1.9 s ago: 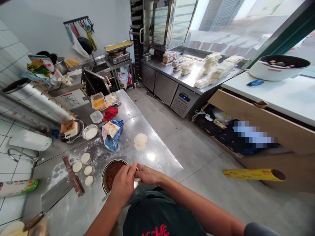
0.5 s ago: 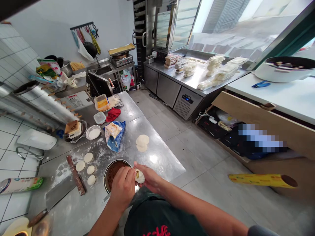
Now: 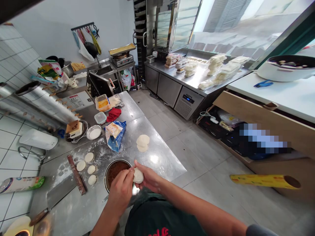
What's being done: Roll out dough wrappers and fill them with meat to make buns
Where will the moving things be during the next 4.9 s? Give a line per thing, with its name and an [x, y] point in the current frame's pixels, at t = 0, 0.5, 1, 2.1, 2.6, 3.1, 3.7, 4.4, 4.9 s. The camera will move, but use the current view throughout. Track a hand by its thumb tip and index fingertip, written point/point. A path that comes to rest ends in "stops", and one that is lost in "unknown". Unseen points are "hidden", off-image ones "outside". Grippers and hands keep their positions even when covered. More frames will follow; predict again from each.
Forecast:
pleated filled bun: [138, 176] [139, 175] [142, 171] [150, 172] [135, 179] [118, 180] [101, 160] stops
left hand: [131, 176]/[136, 171] [135, 178]/[140, 173] [143, 173]/[148, 167] [155, 175]/[159, 167] [130, 185]/[134, 179] [111, 185]/[106, 171] [95, 158]/[95, 158] [104, 180]/[104, 177] [107, 178]/[106, 176]
right hand: [133, 162]/[129, 173] [138, 160]/[135, 173] [145, 158]/[140, 168] [150, 156]/[151, 169] [128, 168]/[128, 180] [108, 169]/[103, 183] [135, 157]/[137, 157] [139, 140]/[139, 139] [146, 127]/[138, 128]

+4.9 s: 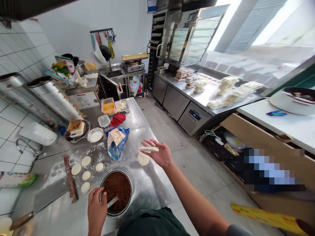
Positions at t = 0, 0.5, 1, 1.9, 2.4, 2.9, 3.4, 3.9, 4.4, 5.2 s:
round dough wrapper: [149, 149] [131, 181] [130, 198] [145, 191] [141, 195] [138, 198] [138, 201] [129, 186] [125, 179] [135, 194]
flat filling spatula: [112, 202] [112, 202] [112, 202] [112, 203] [114, 202] [116, 202] [118, 201] [116, 192] [118, 188] hidden
left hand: [105, 192]/[104, 188] [120, 186]/[122, 180] [123, 198]/[124, 194] [106, 203]/[108, 205] [108, 191]/[112, 184] [119, 197]/[122, 194] [116, 202]/[120, 202] [112, 195]/[116, 190] [108, 205]/[117, 191] [110, 208]/[114, 208]
right hand: [155, 144]/[146, 143] [132, 179]/[130, 173] [127, 203]/[122, 195] [142, 182]/[133, 178] [138, 184]/[132, 188] [136, 188]/[130, 192] [137, 191]/[131, 195] [129, 180]/[124, 180] [126, 173]/[119, 173] [135, 189]/[128, 189]

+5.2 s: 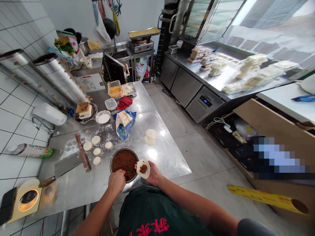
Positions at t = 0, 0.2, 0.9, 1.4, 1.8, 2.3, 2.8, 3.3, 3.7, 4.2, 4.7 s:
round dough wrapper: [143, 168] [143, 169] [144, 169] [137, 161] [132, 154] [134, 153] [140, 157] [149, 164] [148, 164] [150, 164] [146, 162]
flat filling spatula: hidden hidden [127, 175] [124, 162] [128, 159] [130, 157] [120, 162] [130, 174] [129, 176] [131, 172] [131, 166]
left hand: [122, 176]/[125, 177] [124, 176]/[128, 176] [124, 176]/[129, 175] [122, 164]/[124, 160] [122, 169]/[127, 159] [125, 170]/[129, 159] [116, 169]/[120, 163] [127, 174]/[130, 174] [125, 176]/[130, 177] [128, 174]/[132, 172] [127, 167]/[130, 165]
right hand: [145, 163]/[139, 162] [145, 163]/[139, 163] [146, 162]/[140, 162] [139, 153]/[135, 153] [135, 146]/[130, 145] [138, 146]/[132, 144] [145, 151]/[139, 149] [151, 158]/[146, 156] [151, 157]/[147, 156] [152, 158]/[148, 157] [148, 156]/[144, 155]

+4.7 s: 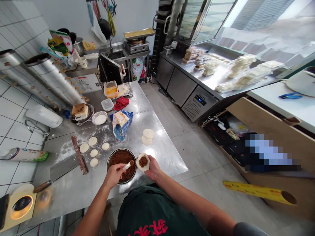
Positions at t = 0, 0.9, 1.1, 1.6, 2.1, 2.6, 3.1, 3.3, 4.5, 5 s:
round dough wrapper: [143, 162] [142, 157] [145, 163] [147, 162] [147, 163] [145, 162] [136, 155] [136, 155] [149, 145] [150, 144]
flat filling spatula: [128, 166] [119, 165] [122, 170] [128, 172] [129, 172] [128, 169] [131, 158] [131, 159] hidden [120, 157]
blue bag of shredded cheese: [122, 124] [122, 124] [122, 124] [122, 124] [122, 124] [122, 124] [122, 124] [122, 124] [118, 116] [120, 115]
left hand: [124, 168]/[127, 165] [114, 170]/[117, 165] [119, 172]/[122, 172] [123, 173]/[127, 171] [126, 172]/[130, 171] [125, 170]/[127, 169] [125, 169]/[131, 158] [124, 169]/[132, 158] [133, 124]/[134, 123] [125, 123]/[123, 119]
right hand: [145, 156]/[141, 155] [144, 152]/[139, 149] [148, 156]/[142, 154] [149, 157]/[145, 154] [150, 157]/[145, 155] [145, 156]/[142, 155] [140, 148]/[134, 147] [140, 147]/[134, 146] [150, 141]/[146, 140] unknown

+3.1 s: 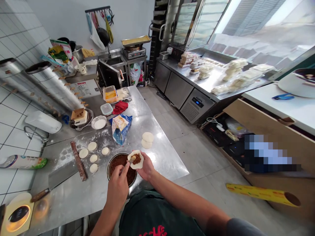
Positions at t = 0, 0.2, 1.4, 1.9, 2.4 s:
round dough wrapper: [136, 159] [136, 159] [148, 148] [149, 147] [150, 146]
flat filling spatula: [131, 162] [131, 163] hidden [120, 161] [120, 161]
blue bag of shredded cheese: [121, 128] [121, 128] [117, 121] [119, 119] [121, 120]
left hand: [125, 174]/[131, 162] [124, 174]/[132, 162] [132, 127]/[133, 127] [125, 127]/[122, 123] [123, 130]/[123, 129]
right hand: [139, 151]/[134, 151] [139, 151]/[134, 150] [150, 144]/[146, 143] unknown

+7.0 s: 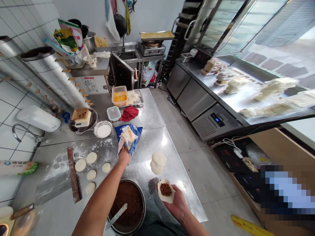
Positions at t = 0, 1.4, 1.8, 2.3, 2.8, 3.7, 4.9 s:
round dough wrapper: [166, 191] [158, 176] [145, 164] [150, 168] [154, 170] [151, 164] [158, 180]
handful of shredded cheese: hidden hidden hidden [151, 165] [155, 169] [150, 161] [158, 179]
left hand: [129, 151]/[129, 148] [131, 152]/[131, 153] [139, 159]/[141, 157] [149, 173]/[158, 166] [153, 168]/[157, 167] [149, 169]/[151, 168] [132, 151]/[133, 149]
right hand: [167, 185]/[163, 181] [163, 169]/[157, 166] [150, 157]/[144, 157] [153, 160]/[148, 160] [159, 158]/[151, 159] [153, 157]/[148, 155] [161, 173]/[155, 168]

